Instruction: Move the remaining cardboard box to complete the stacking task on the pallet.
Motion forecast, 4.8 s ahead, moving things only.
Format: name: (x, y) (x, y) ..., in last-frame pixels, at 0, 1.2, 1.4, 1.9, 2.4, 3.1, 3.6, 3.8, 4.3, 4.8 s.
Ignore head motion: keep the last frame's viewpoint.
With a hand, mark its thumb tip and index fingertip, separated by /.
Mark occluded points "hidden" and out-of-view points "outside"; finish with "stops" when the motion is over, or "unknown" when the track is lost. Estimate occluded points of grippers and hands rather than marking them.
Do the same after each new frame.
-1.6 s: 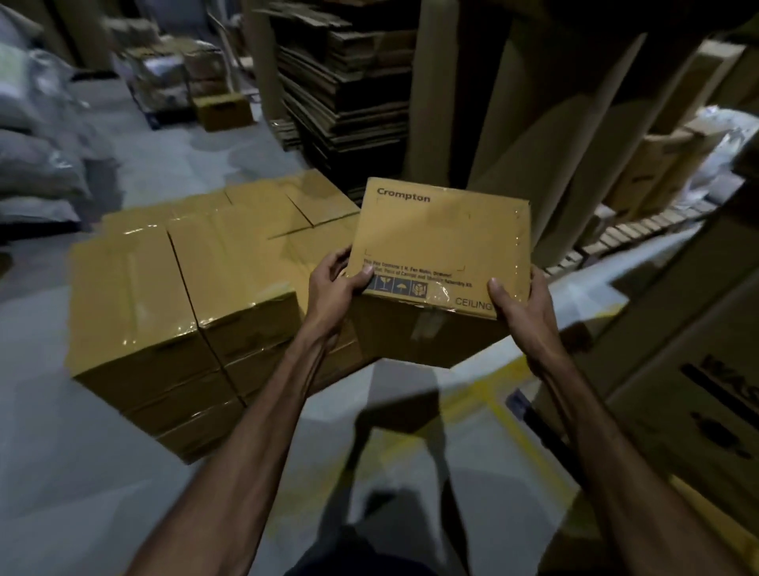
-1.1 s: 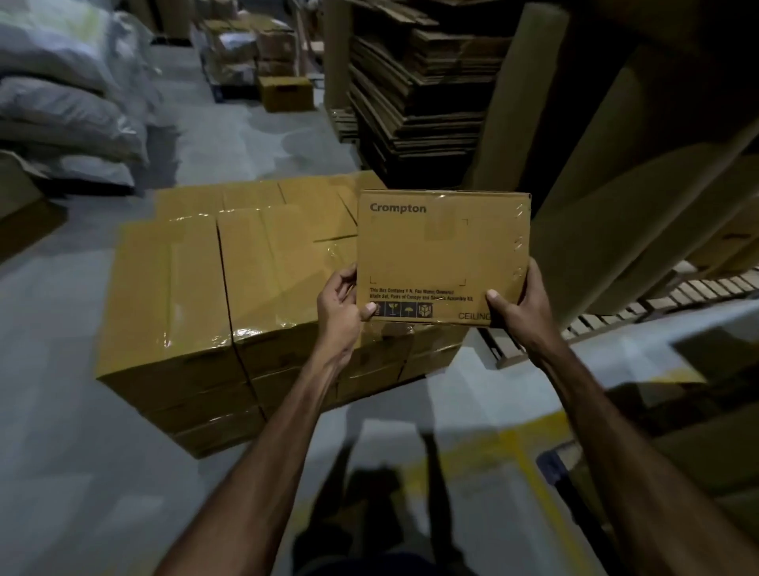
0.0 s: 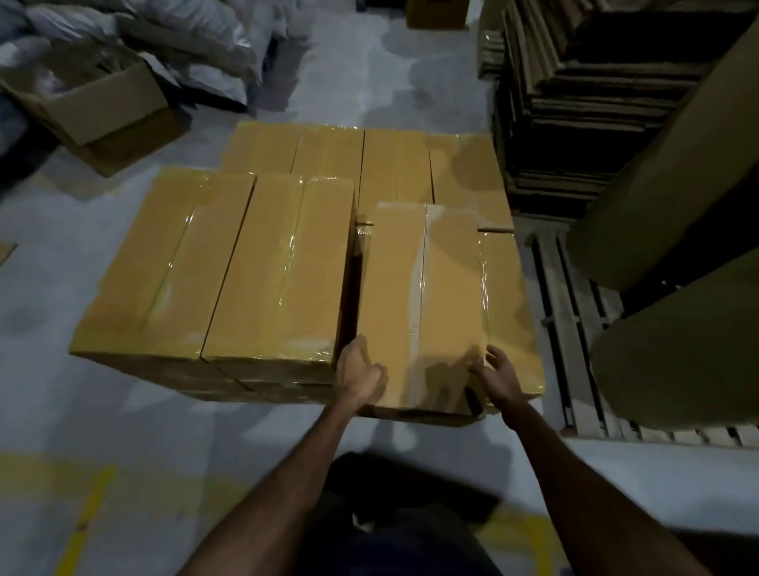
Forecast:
Crompton cardboard box with whitish tape seam: (421, 309) (404, 284) (404, 284) (405, 282) (408, 283) (403, 274) stops
left hand: (382, 368)/(372, 346) (370, 354)/(364, 334) (365, 377)/(368, 345) (342, 381)/(333, 342) (334, 380)/(331, 344) (331, 366)/(333, 341) (332, 366)/(334, 341) (335, 365)/(334, 341) (340, 327)/(329, 303) (346, 233)/(343, 212)
right hand: (467, 360)/(485, 347) (449, 342)/(455, 325) (443, 348)/(458, 343) (440, 370)/(458, 358) (444, 368)/(462, 359) (441, 354)/(457, 348) (451, 376)/(453, 361) (455, 379)/(453, 364) (434, 327)/(442, 325) (416, 248)/(433, 239)

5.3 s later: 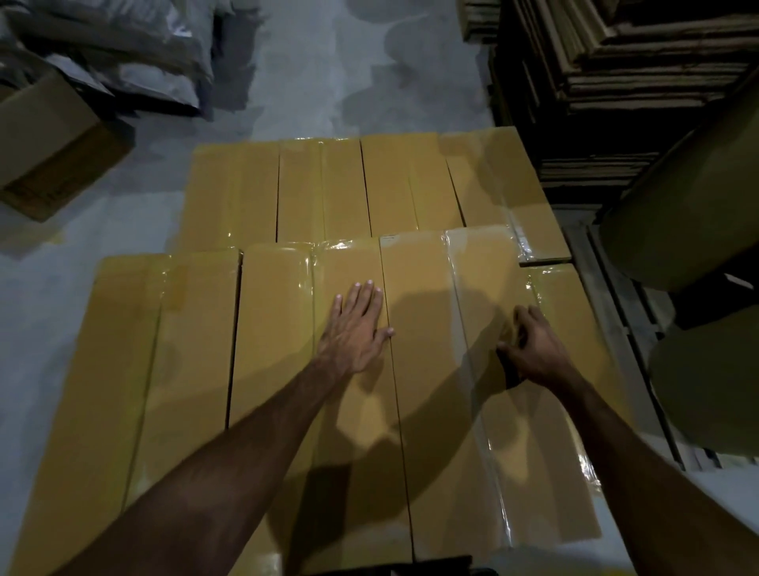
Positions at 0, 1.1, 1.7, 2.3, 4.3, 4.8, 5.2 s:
left hand: (390, 326)/(376, 288) outside outside outside outside unknown
right hand: (493, 344)/(514, 323) outside outside outside outside unknown

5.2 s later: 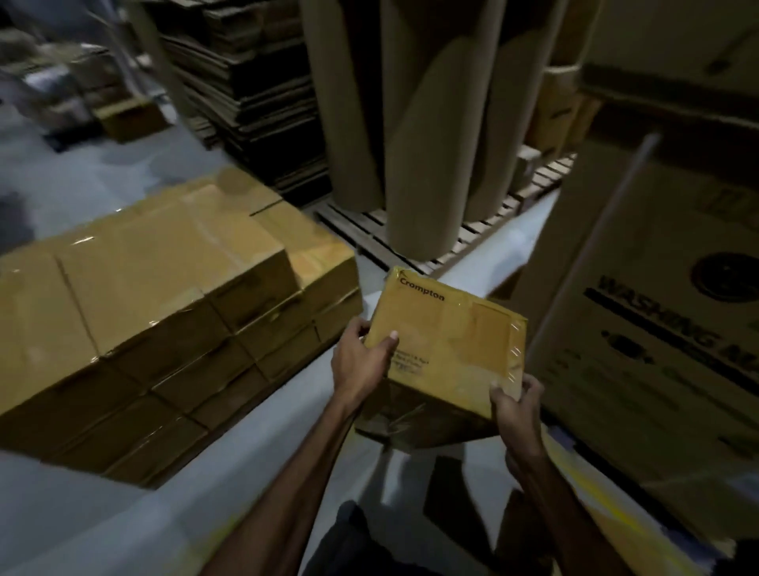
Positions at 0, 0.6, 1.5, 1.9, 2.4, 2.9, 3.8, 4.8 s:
Crompton cardboard box with glossy yellow tape: (445, 354) (352, 221) (293, 91) (268, 98) (271, 114) (275, 115) (277, 120) (284, 169)
left hand: (394, 329)/(379, 329) (309, 241)/(290, 220) (264, 139)/(246, 129) (243, 129)/(227, 121) (241, 139)/(228, 139) (235, 105)/(222, 139) (284, 182)/(254, 170) (300, 225)/(292, 229)
right hand: (495, 383)/(517, 376) (408, 240)/(433, 225) (333, 98)/(342, 78) (308, 108)/(316, 94) (313, 110)/(315, 113) (303, 83)/(294, 113) (320, 149)/(317, 137) (330, 191)/(335, 200)

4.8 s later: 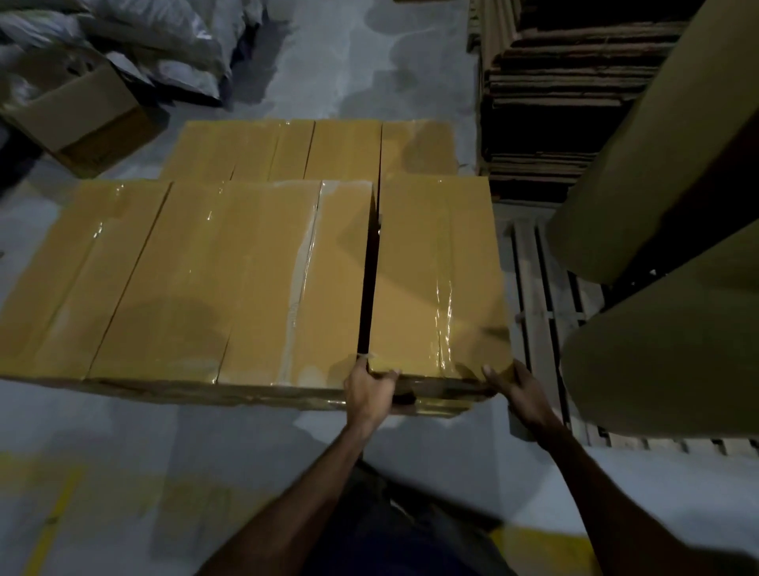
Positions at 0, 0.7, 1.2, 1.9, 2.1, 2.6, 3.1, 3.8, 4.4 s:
Crompton cardboard box with glossy yellow tape: (439, 279) (435, 289) (439, 290) (433, 295) (433, 296) (429, 294) stops
left hand: (397, 374)/(384, 367) (383, 410)/(369, 369) (376, 426)/(363, 370) (373, 436)/(352, 381) (376, 434)/(352, 383) (355, 435)/(339, 377) (345, 437)/(341, 375) (351, 337)/(350, 312) (363, 267)/(359, 245)
right hand: (483, 368)/(491, 359) (485, 373)/(486, 362) (491, 384)/(495, 357) (483, 383)/(490, 360) (483, 385)/(489, 362) (485, 389)/(486, 371) (484, 390)/(482, 376) (483, 344)/(483, 329) (470, 268)/(477, 256)

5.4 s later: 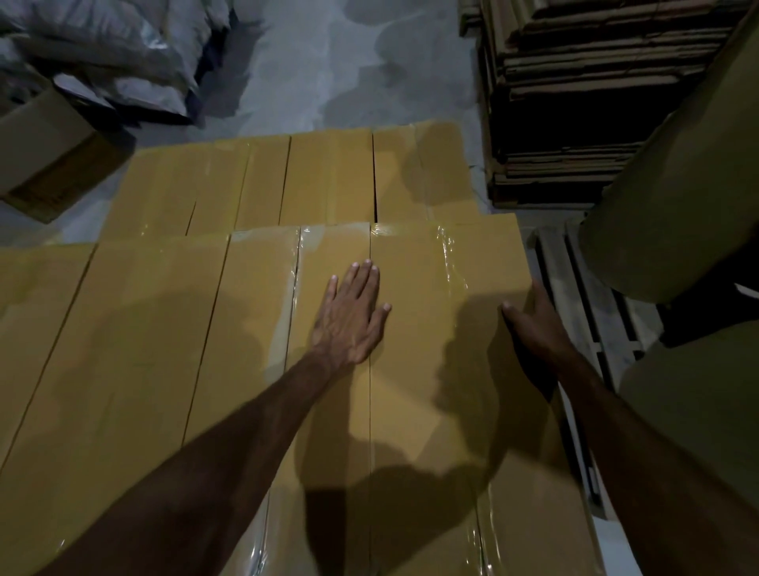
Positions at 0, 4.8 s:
left hand: (384, 302)/(370, 267) (544, 444)/(528, 388)
right hand: (502, 301)/(516, 279) (559, 428)/(513, 432)

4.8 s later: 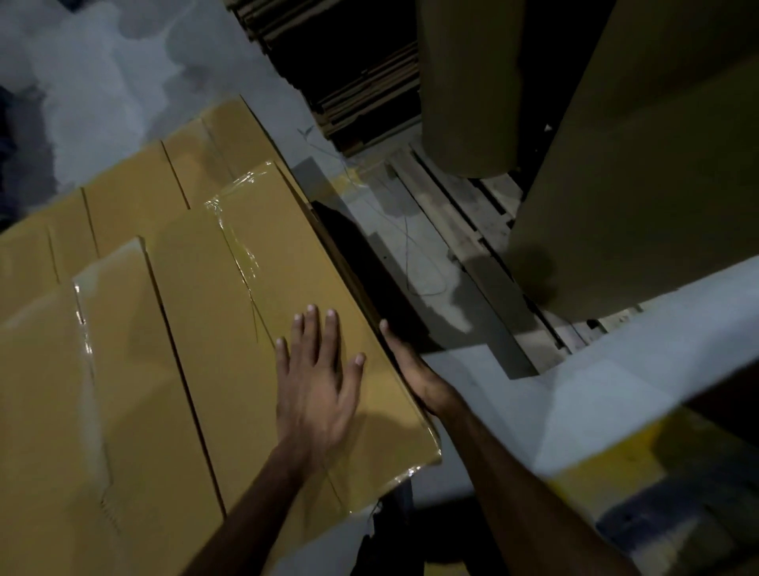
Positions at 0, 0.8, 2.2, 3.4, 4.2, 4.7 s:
Crompton cardboard box with glossy yellow tape: (285, 344) (300, 374) stops
left hand: (353, 353)/(325, 312) outside/(323, 563) unknown
right hand: (376, 330)/(358, 355) outside/(472, 553) unknown

